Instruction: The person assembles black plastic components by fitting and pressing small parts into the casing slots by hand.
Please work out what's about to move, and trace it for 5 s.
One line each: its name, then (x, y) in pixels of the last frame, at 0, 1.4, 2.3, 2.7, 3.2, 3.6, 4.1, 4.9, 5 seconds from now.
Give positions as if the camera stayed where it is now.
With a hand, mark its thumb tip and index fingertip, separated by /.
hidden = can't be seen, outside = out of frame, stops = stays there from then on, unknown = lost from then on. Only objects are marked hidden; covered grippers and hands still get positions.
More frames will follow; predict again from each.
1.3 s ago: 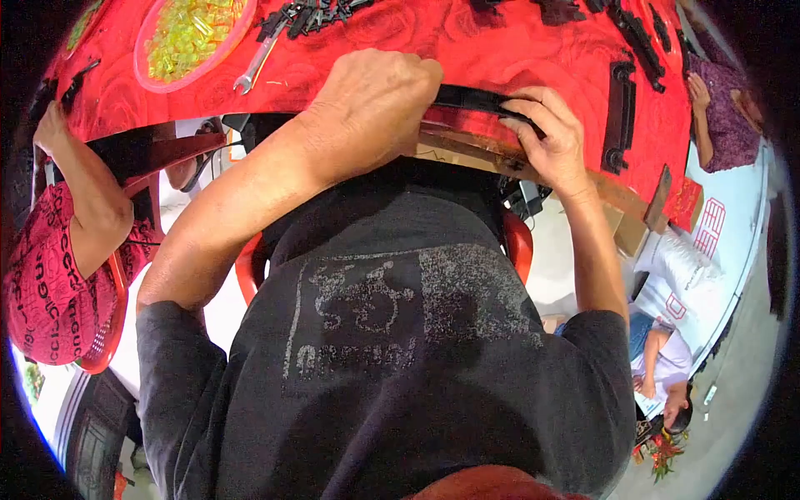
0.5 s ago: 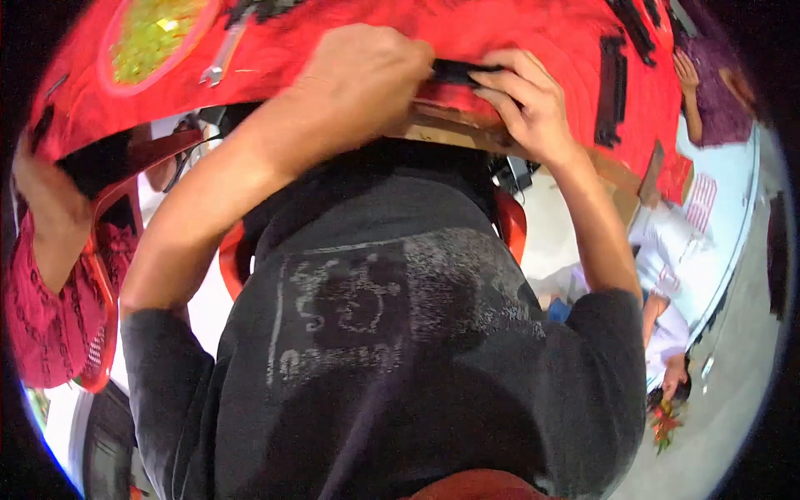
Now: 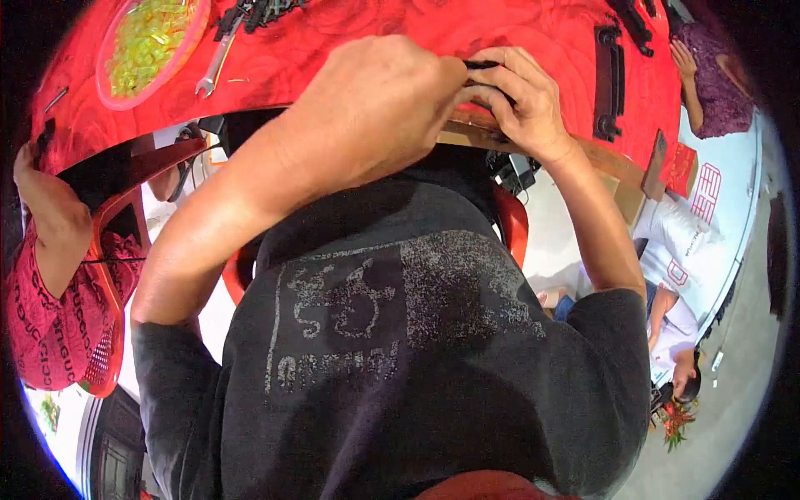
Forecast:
long black plastic casing: (472, 72) (439, 72) (433, 69) (432, 70) (434, 70) (435, 71) (438, 79) (512, 61) (522, 63)
left hand: (457, 98)/(428, 88) (415, 77)/(393, 69) (399, 76)/(384, 67) (403, 75)/(386, 67) (412, 67)/(389, 64) (417, 70)/(391, 66) (348, 13)/outside (468, 87)/(448, 83) (478, 92)/(457, 88)
right hand: (481, 86)/(476, 74) (480, 89)/(491, 79) (472, 87)/(481, 73) (470, 88)/(476, 76) (468, 88)/(476, 76) (467, 87)/(474, 74) (474, 92)/(497, 69) (607, 57)/(575, 18) (615, 50)/(558, 3)

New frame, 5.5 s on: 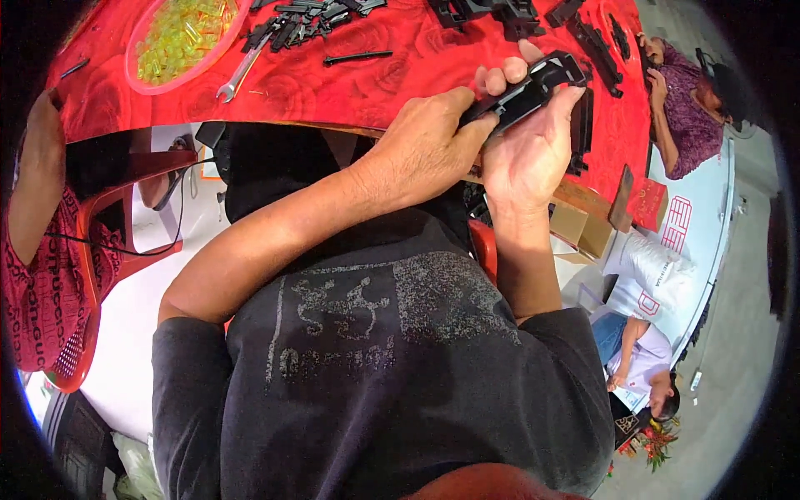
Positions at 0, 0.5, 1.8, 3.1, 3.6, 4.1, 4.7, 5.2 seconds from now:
long black plastic casing: (515, 100) (496, 109) (509, 115) (500, 119) (491, 108) (503, 119) (503, 117) (530, 124)
left hand: (487, 120)/(465, 121) (479, 124)/(456, 125) (470, 142)/(464, 125) (480, 139)/(458, 131) (476, 125)/(458, 128) (466, 145)/(468, 108) (466, 160)/(495, 131) (483, 172)/(514, 142)
right hand: (589, 97)/(523, 49) (566, 95)/(512, 69) (583, 94)/(527, 68) (564, 109)/(513, 89) (551, 102)/(498, 79) (575, 89)/(526, 66) (548, 82)/(502, 77) (571, 94)/(522, 77)

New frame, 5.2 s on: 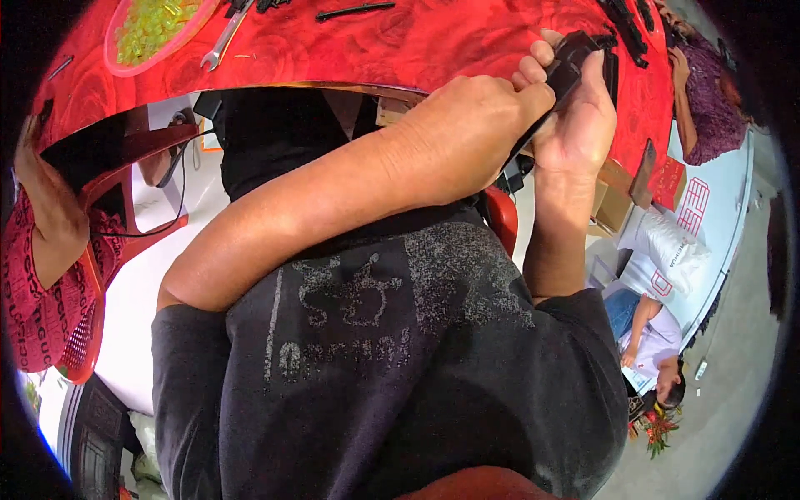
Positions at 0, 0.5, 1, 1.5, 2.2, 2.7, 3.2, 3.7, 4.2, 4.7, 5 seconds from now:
long black plastic casing: (555, 85) (579, 83) (565, 92) (549, 92) (514, 97) (513, 88) (514, 87) (519, 87) stops
left hand: (502, 135)/(537, 103) (520, 128)/(569, 84) (523, 125)/(547, 67) (507, 117)/(527, 66) (361, 13)/(348, 12) (457, 114)/(455, 103) (481, 107)/(467, 96) (477, 112)/(461, 102) (479, 113)/(467, 98) stops
right hand: (600, 57)/(545, 34) (625, 64)/(571, 32) (639, 77)/(586, 34) (612, 68)/(565, 46) (604, 70)/(559, 44) (597, 70)/(549, 41) (594, 72)/(550, 48) (589, 75)/(559, 53) (586, 73)/(558, 53) stops

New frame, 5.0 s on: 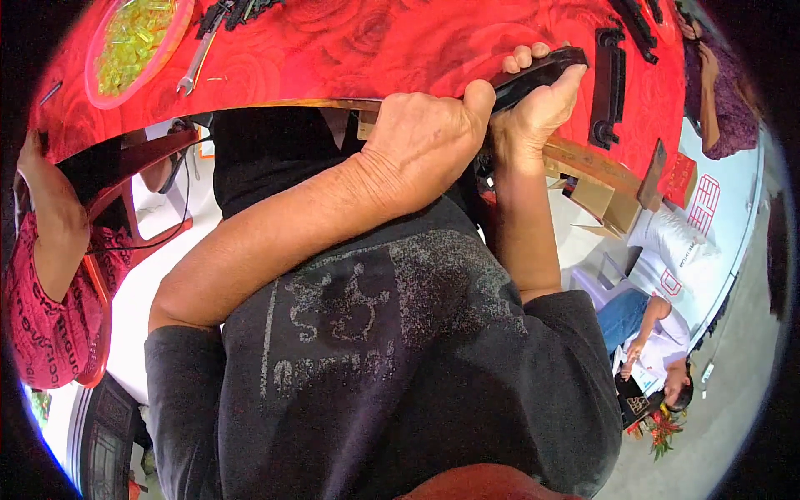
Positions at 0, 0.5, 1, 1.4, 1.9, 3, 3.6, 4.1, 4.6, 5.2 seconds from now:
long black plastic casing: (518, 85) (519, 83) (522, 83) (520, 80) (521, 82) (606, 88) (601, 72) (636, 85) stops
thin black rod: hidden hidden hidden hidden hidden (469, 100) (454, 98) (458, 108) (451, 101) (434, 88)
left hand: (466, 123)/(457, 110) (475, 123)/(461, 110) (460, 122)/(457, 109) (475, 120)/(460, 108) (461, 122)/(456, 109) (456, 113)/(444, 103) (444, 109)/(433, 98) (449, 123)/(431, 110) (440, 115)/(421, 103) (428, 100)/(410, 88)
right hand: (585, 69)/(557, 49) (585, 68)/(556, 52) (587, 69)/(555, 52) (586, 68)/(555, 51) (584, 67)/(552, 53) (576, 40)/(611, 25) (584, 82)/(622, 70) outside outside outside

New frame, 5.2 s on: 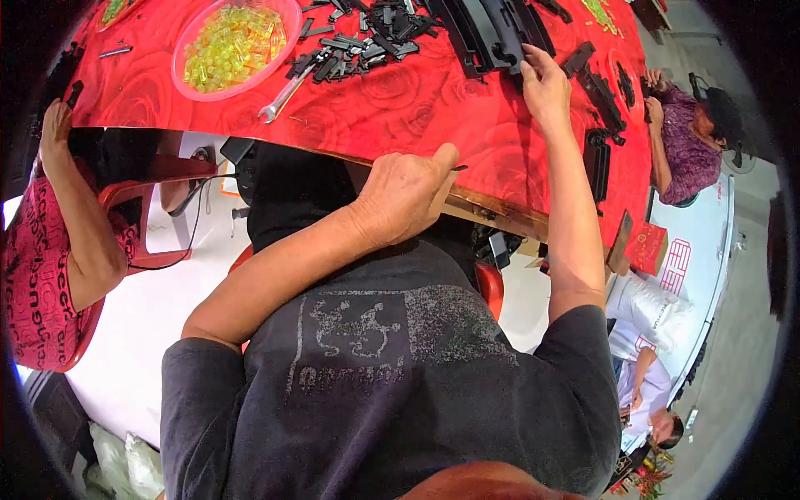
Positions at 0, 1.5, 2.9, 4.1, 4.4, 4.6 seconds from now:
thin black rod: (458, 169) (376, 96) stops
long black plastic casing: (504, 27) (474, 146) (467, 150) (466, 165) stops
small flat black plastic piece: hidden (422, 52) (404, 119) stops
left hand: (452, 178)/(441, 167) (409, 65)/(403, 62) (269, 24)/(262, 29) (476, 122)/(473, 117) (467, 127)/(465, 124) (468, 118)/(466, 109)
right hand: (524, 64)/(526, 48) (498, 193)/(484, 174) (474, 177)/(472, 150) (468, 180)/(471, 150) stops

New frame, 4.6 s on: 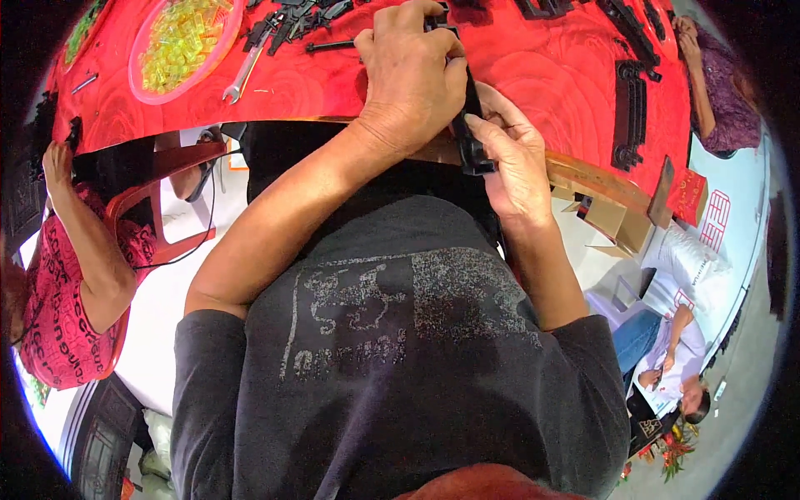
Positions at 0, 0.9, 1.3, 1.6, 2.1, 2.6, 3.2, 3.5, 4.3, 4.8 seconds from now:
long black plastic casing: (469, 102) (475, 92) (480, 86) (480, 84) (487, 102) (503, 118) (489, 117) (491, 114) (489, 100) (488, 96)
small translucent yellow insert: hidden hidden hidden (484, 86) (491, 97) (492, 103) (492, 110) (496, 107) (499, 102) (494, 98)
left hand: (463, 50)/(460, 40) (476, 97)/(465, 77) (481, 108)/(468, 80) (463, 60)/(459, 48) (473, 94)/(464, 80) (495, 115)/(466, 102) (484, 110)/(464, 101) (474, 104)/(456, 93) (467, 94)/(447, 79) (464, 86)/(443, 74)
right hand: (470, 120)/(476, 87) (480, 113)/(481, 87) (489, 109)/(486, 86) (504, 110)/(496, 90) (517, 110)/(505, 94) (526, 119)/(511, 100) (514, 121)/(509, 107) (517, 120)/(515, 107) (519, 117)/(516, 110) (502, 106)/(494, 102)

